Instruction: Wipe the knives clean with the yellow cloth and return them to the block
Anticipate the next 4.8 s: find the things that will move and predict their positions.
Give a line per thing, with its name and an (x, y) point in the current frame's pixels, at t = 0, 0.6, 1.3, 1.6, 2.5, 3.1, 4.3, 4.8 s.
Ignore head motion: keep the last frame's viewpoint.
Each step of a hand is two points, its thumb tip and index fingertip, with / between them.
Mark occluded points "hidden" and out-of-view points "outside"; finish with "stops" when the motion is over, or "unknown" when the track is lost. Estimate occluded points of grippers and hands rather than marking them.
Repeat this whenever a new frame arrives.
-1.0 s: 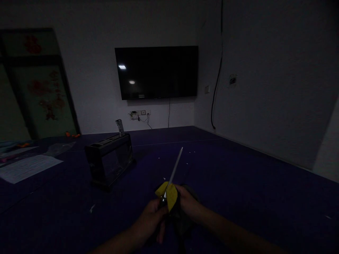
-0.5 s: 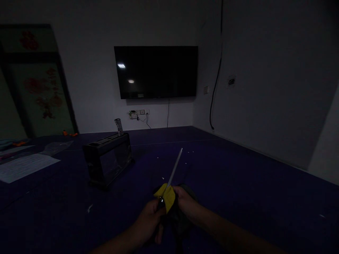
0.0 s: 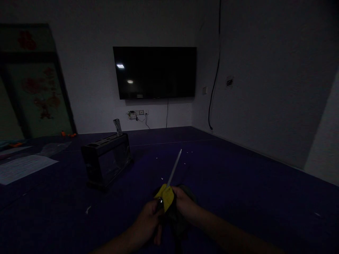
left hand: (170, 204)/(173, 212) (169, 204)/(170, 214) (169, 207)/(165, 218) (169, 205)/(166, 218) (170, 208)/(164, 219) (170, 210)/(164, 220) (170, 211)/(162, 227) (170, 212)/(165, 221)
right hand: (159, 198)/(157, 197) (160, 196)/(157, 195) (164, 189)/(161, 191) (162, 196)/(160, 195) (168, 185)/(165, 185) (165, 191)/(163, 190) (170, 184)/(168, 185) (169, 184)/(166, 184)

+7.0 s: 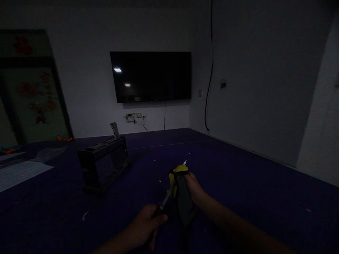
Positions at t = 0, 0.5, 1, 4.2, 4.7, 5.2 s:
yellow and gray cloth: (181, 190) (181, 191) (181, 191) hidden hidden (180, 183)

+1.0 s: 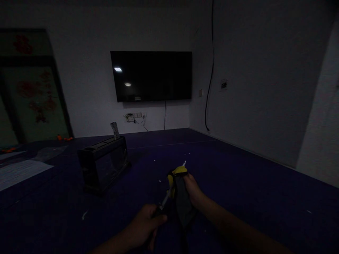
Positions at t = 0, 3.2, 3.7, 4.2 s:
yellow and gray cloth: (181, 191) hidden hidden (180, 183)

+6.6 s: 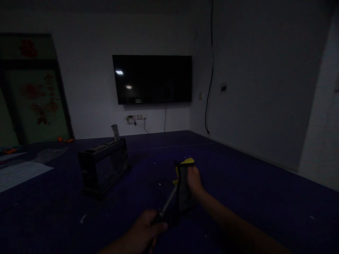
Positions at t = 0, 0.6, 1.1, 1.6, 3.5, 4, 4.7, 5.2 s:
yellow and gray cloth: (183, 183) (184, 183) (181, 185) (179, 190) (176, 196) (179, 190) (176, 196) (172, 200)
right hand: (188, 163)/(183, 167) (187, 166)/(186, 170) (187, 165)/(182, 171) (182, 168)/(178, 175) (176, 172)/(172, 177) (182, 168)/(179, 173) (177, 174)/(175, 181) (171, 179)/(168, 187)

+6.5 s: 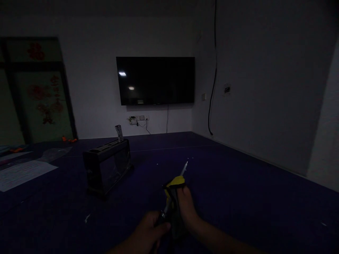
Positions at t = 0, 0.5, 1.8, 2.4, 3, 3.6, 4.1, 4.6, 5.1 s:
black-handled sharpening steel: (169, 199) (170, 198) (170, 199) (170, 193) (166, 189) (161, 186) (154, 188) (160, 189) (162, 189)
yellow and gray cloth: (175, 202) (172, 205) hidden (168, 208) (162, 209) (159, 210) (160, 210) (163, 210) (163, 210)
left hand: (173, 223)/(168, 232) (171, 222)/(166, 233) (172, 225)/(167, 237) (172, 223)/(170, 231) (170, 218)/(168, 226) (161, 217)/(161, 228) (156, 213)/(158, 208) (161, 217)/(161, 212) (163, 220)/(163, 217)

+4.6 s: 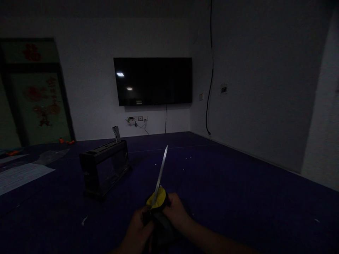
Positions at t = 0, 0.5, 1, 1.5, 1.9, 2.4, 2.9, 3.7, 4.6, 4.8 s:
black-handled sharpening steel: (157, 189) (159, 189) (85, 136) (71, 139) (60, 141) (61, 136) (88, 121) (107, 143) stops
yellow and gray cloth: (160, 210) (160, 210) (157, 215) (156, 217) (156, 218) (156, 218) (155, 218) (155, 217) (154, 219) (154, 221)
left hand: (159, 217)/(159, 212) (160, 221)/(160, 218) (104, 157)/(99, 170) unknown
right hand: (152, 204)/(150, 202) (153, 205)/(151, 204) (151, 219)/(146, 221) (154, 219)/(149, 220) (154, 219)/(150, 221) (156, 220)/(152, 221) (156, 221)/(150, 220) (155, 219)/(149, 220) (154, 222)/(149, 222) (153, 222)/(150, 224)

